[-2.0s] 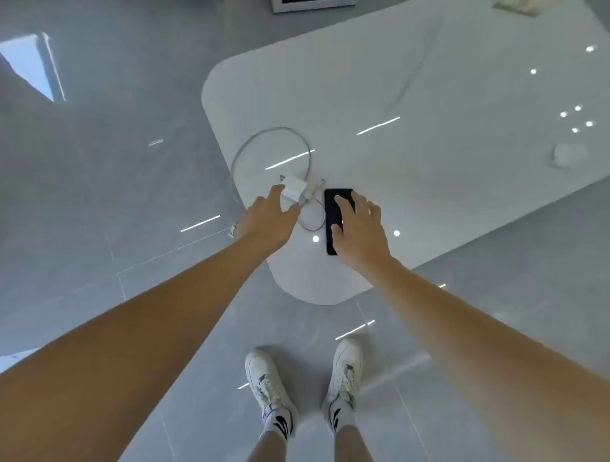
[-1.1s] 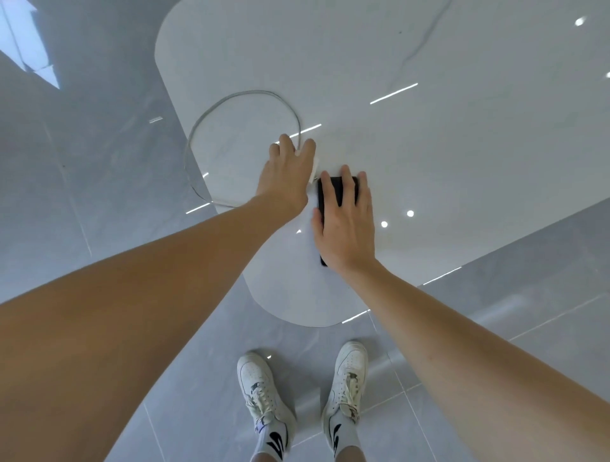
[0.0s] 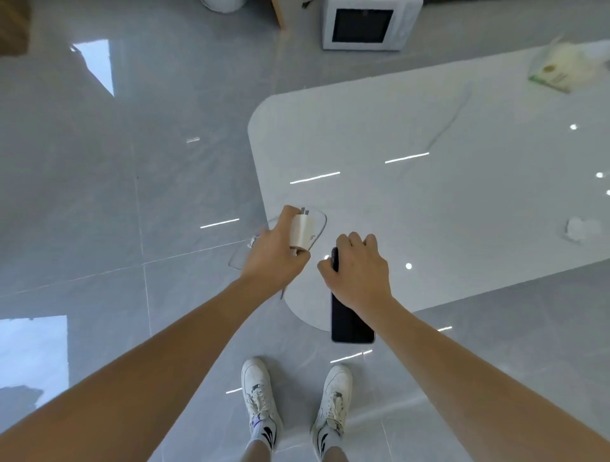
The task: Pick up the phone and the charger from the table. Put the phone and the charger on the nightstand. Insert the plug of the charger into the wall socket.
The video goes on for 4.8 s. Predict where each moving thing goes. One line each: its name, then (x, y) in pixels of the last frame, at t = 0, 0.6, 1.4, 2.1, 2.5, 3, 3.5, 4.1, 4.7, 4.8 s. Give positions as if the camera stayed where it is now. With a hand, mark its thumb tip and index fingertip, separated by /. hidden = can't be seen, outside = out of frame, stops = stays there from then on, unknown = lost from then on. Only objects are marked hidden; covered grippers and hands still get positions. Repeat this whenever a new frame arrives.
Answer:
black smartphone: (352, 297) outside hidden hidden hidden outside outside outside outside outside
white charger plug: (300, 231) hidden hidden hidden hidden outside outside outside hidden hidden
white charging cable: (319, 231) outside hidden hidden hidden outside outside outside hidden hidden

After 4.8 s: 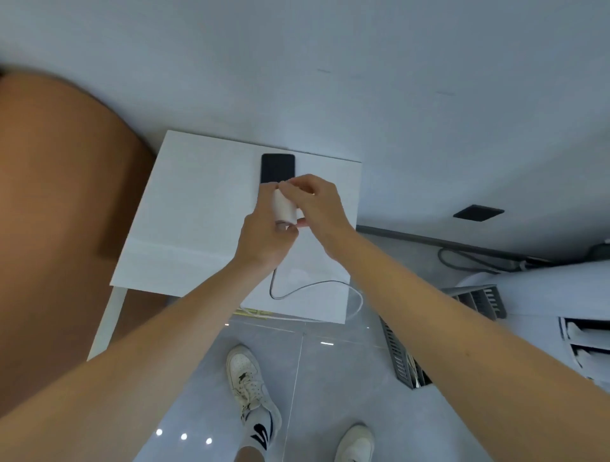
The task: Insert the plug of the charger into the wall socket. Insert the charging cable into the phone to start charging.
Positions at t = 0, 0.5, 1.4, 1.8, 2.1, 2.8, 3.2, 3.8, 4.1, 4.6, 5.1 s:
black smartphone: (277, 183) (277, 183) (277, 183) (277, 183) (277, 183) (277, 183) (277, 183) (277, 183) (277, 183) (277, 183) (295, 203)
white charger plug: (285, 207) (401, 241) (482, 237) (479, 225) (478, 221) (479, 216) (480, 218) (473, 234) stops
white charging cable: (350, 286) (388, 320) (379, 270) (378, 287) (385, 284) (388, 287) (391, 275) (398, 293) (378, 316) (366, 322) (366, 320)
left hand: (287, 224)/(284, 190) (355, 238)/(353, 239) (428, 224)/(419, 233) (433, 226)/(423, 233) (435, 227)/(424, 234) (436, 221)/(426, 228) (434, 218)/(423, 224) (431, 224)/(421, 234) (405, 222)/(387, 231) (247, 208)/(298, 194) (285, 229)/(308, 207)
right hand: (284, 185)/(283, 189) (410, 227)/(406, 225) (474, 236)/(479, 241) (469, 225)/(477, 227) (472, 221)/(479, 225) (471, 219)/(478, 222) (468, 218)/(482, 224) (429, 233)/(423, 229) (400, 229)/(388, 241) (339, 234)/(330, 237) (322, 242)/(321, 251)

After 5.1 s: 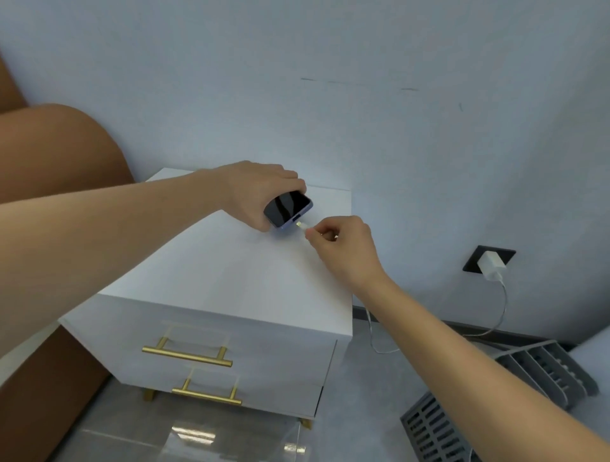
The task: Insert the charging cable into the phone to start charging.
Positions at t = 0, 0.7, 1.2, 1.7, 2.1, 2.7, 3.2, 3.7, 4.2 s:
black smartphone: (281, 203) (292, 213) (290, 217) (298, 214) stops
white charging cable: (383, 351) (387, 364) (382, 358) (384, 370) stops
left hand: (267, 224)/(294, 201) (273, 233)/(301, 206) (280, 232)/(308, 217) (245, 223)/(248, 205) (242, 226)/(244, 211) stops
right hand: (311, 230)/(310, 244) (320, 231)/(325, 244) (301, 238)/(308, 254) (304, 238)/(310, 255) (309, 238)/(315, 253) stops

